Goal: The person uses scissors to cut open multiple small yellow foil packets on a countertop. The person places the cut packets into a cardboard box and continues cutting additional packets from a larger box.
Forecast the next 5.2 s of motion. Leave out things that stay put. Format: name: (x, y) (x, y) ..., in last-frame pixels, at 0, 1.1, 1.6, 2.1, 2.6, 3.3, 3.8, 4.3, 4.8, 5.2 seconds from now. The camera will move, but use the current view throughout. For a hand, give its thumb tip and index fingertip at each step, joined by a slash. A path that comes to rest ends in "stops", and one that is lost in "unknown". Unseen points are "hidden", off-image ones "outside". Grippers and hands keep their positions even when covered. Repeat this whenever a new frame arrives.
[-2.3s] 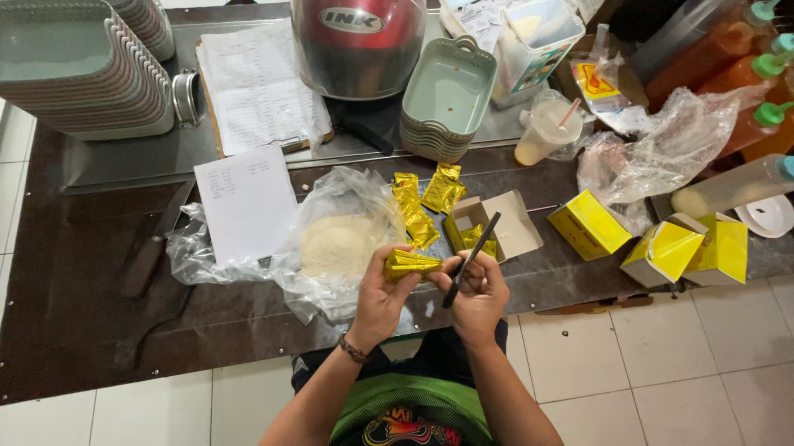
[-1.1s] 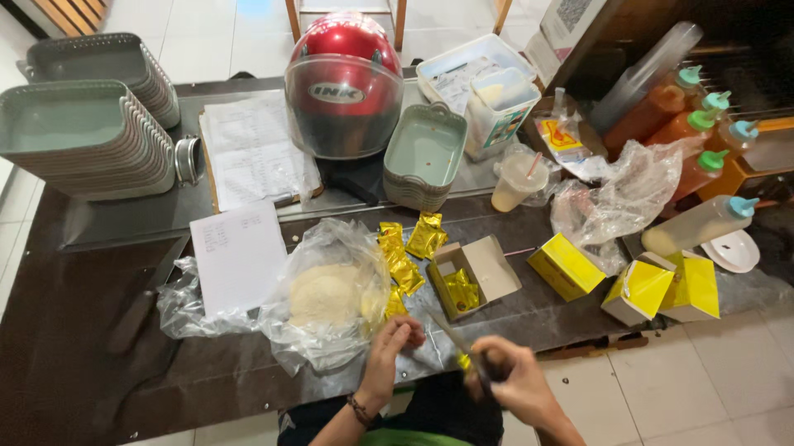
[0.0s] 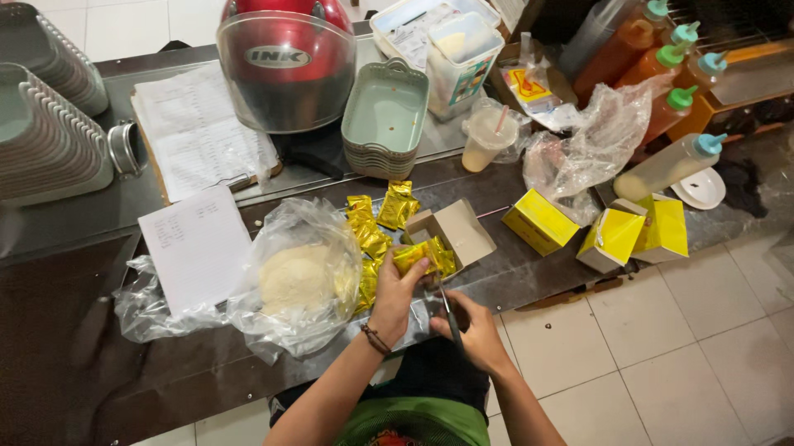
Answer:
black-handled scissors: (448, 308) (447, 275) (358, 269) (273, 280) (272, 256) (269, 252) (272, 248) (270, 258) (268, 263) (307, 246)
bunch of yellow foil packets: (417, 256) (414, 253) (286, 266) (289, 283) (299, 269) (299, 271) (299, 266) (297, 262) (296, 259) (295, 256)
left hand: (425, 260)/(417, 249) (426, 254)/(423, 249) (292, 277)/(274, 259) (289, 290)/(276, 258) (300, 274)/(284, 252) (300, 273)/(282, 246) (304, 272)/(277, 237) (301, 266)/(290, 237) (303, 272)/(296, 246) (297, 275)/(280, 250)
right hand: (433, 324)/(439, 300) (446, 293)/(441, 290) (350, 292)/(355, 257) (298, 292)/(281, 267) (293, 278)/(283, 251) (298, 271)/(287, 246) (297, 265)/(288, 242) (300, 277)/(287, 254) (297, 277)/(282, 255) (314, 262)/(313, 240)

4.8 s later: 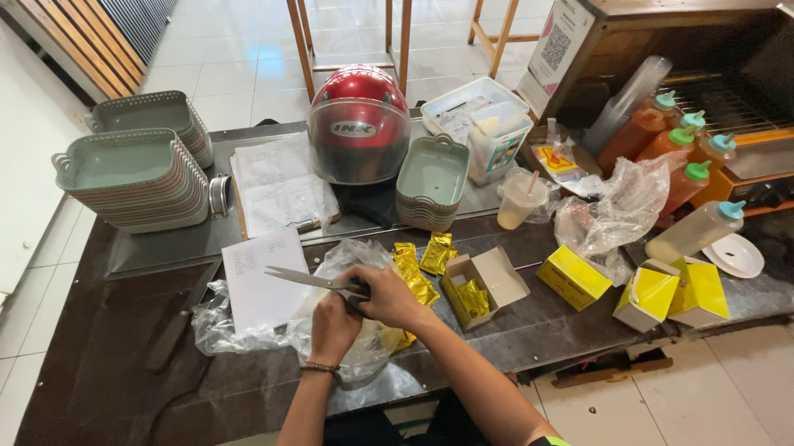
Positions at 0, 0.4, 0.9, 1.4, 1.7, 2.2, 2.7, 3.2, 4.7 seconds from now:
black-handled scissors: (333, 285) (362, 278) (493, 269) (431, 293) (414, 314) (416, 315) (425, 335) (450, 340) (442, 346)
bunch of yellow foil packets: (349, 291) (347, 289) (478, 284) (468, 278) stops
bunch of yellow foil packets: (401, 338) (401, 338) (401, 338) (401, 338) (393, 334) (403, 331) (398, 341) (419, 347) (429, 357)
left hand: (356, 300)/(353, 276) (352, 301)/(340, 278) (417, 347)/(413, 325) (420, 357)/(394, 330) (405, 349)/(383, 336) (411, 347)/(397, 331) (400, 334)/(409, 329) (433, 354)/(439, 346) (419, 352)/(411, 333)
right hand: (355, 301)/(344, 279) (366, 293)/(367, 273) (494, 287)/(502, 268) (429, 315)/(444, 295) (413, 325)/(415, 300) (423, 341)/(426, 315) (431, 354)/(434, 321) (435, 350)/(444, 321) (459, 362)/(450, 341)

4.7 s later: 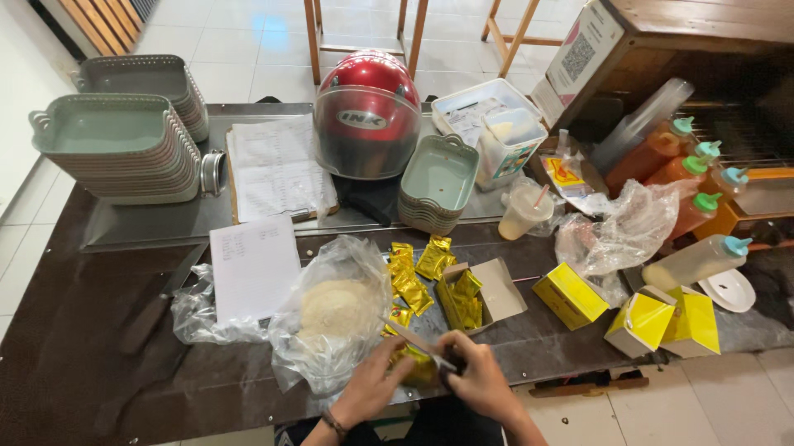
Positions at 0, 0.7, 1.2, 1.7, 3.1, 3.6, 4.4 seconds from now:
black-handled scissors: (433, 354) (450, 361) (470, 334) (470, 362) (495, 324) (349, 299) (315, 277)
bunch of yellow foil packets: (418, 364) (434, 387) (434, 359) (445, 303) (390, 288) (318, 304) (319, 292)
left hand: (410, 359)/(402, 338) (383, 340)/(405, 343) (438, 374)/(434, 353) (445, 312)/(439, 295) (397, 291)/(388, 277) (328, 311)/(310, 295) (333, 296)/(305, 268)
right hand: (449, 373)/(443, 350) (462, 381)/(461, 366) (453, 359)/(467, 340) (462, 385)/(460, 354) (515, 335)/(484, 331) (349, 322)/(355, 289) (332, 298)/(334, 273)

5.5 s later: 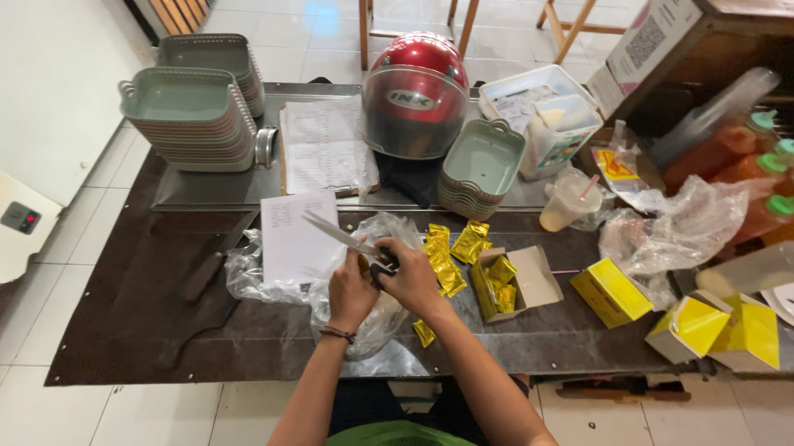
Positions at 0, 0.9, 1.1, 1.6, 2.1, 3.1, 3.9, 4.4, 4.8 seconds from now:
black-handled scissors: (362, 249) (410, 258) (496, 267) (498, 267) (526, 280) (489, 311) (482, 324) stops
bunch of yellow foil packets: (367, 266) (391, 260) (477, 261) hidden hidden hidden hidden hidden hidden
bunch of yellow foil packets: (448, 275) (448, 275) (448, 275) (448, 275) (451, 261) (442, 293) (409, 341) (413, 331) (438, 329)
single yellow foil packet: (424, 333) (424, 333) (424, 333) (424, 333) (424, 333) (424, 333) (424, 333) (431, 330) (455, 353)
left hand: (372, 269)/(363, 233) (370, 270)/(361, 256) (383, 298)/(377, 286) (452, 316)/(440, 289) (464, 274)/(466, 268) (451, 303)/(442, 287) (424, 347)/(422, 333) (427, 326)/(428, 323) (454, 326)/(448, 334)
right hand: (378, 270)/(379, 244) (409, 267)/(416, 244) (496, 274)/(510, 256) (513, 290)/(516, 266) (526, 300)/(550, 279) (488, 328)/(508, 302) (489, 345)/(494, 328) (442, 333)/(446, 325) (474, 342)/(467, 327)

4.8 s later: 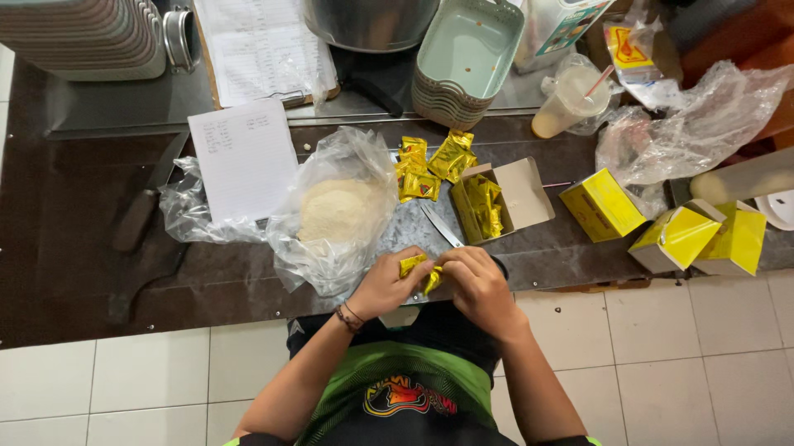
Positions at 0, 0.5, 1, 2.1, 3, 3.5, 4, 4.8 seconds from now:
black-handled scissors: (453, 240) (453, 240) (453, 240) (453, 240) (453, 240) (464, 251) (463, 270) (497, 260)
bunch of yellow foil packets: (413, 265) (414, 271) (417, 274) (444, 328) (424, 272) (409, 265) (437, 216) (483, 207)
left hand: (431, 265)/(425, 272) (435, 299)/(427, 274) (433, 297)/(435, 248) (411, 271)/(434, 236) (417, 277)/(413, 261) (405, 267)/(400, 254) (432, 217)/(426, 202) (485, 209)/(476, 199)
right hand: (453, 282)/(446, 268) (445, 276)/(443, 268) (426, 287)/(424, 276) (455, 320)/(459, 310) (442, 282)/(449, 275) (475, 279)/(484, 261) (459, 309)/(460, 277) (488, 264)/(490, 252)

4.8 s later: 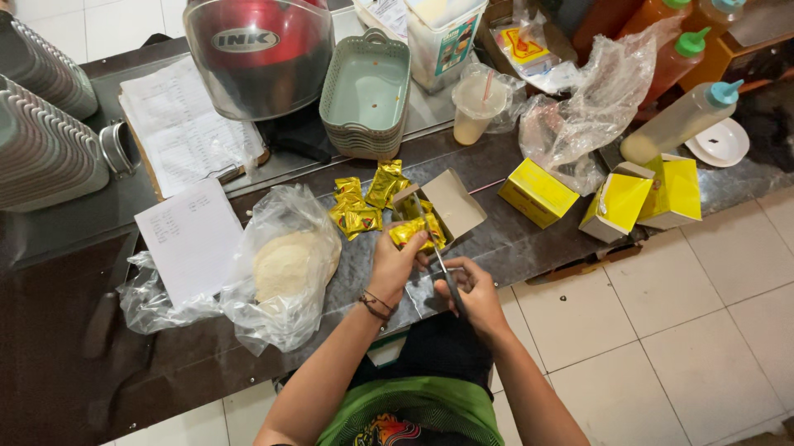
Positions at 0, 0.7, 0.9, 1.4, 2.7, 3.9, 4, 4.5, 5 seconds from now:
black-handled scissors: (447, 278) (432, 275) (392, 280) (402, 296) stops
bunch of yellow foil packets: (413, 233) (367, 239) (279, 255) (284, 272) (273, 256) (276, 263) stops
left hand: (422, 233)/(414, 225) (376, 241)/(371, 228) (287, 251)/(278, 241) (282, 279)/(254, 236) (290, 261)/(255, 234) (291, 258)/(253, 233) (290, 259)/(251, 233) (290, 261)/(250, 233) (290, 264)/(268, 240)
right hand: (437, 284)/(440, 272) (426, 293)/(435, 273) (404, 305)/(415, 278) (289, 283)/(275, 256) (273, 263)/(275, 253) (272, 259)/(274, 252) (272, 263)/(273, 253) (269, 273)/(269, 258) (286, 253)/(279, 247)

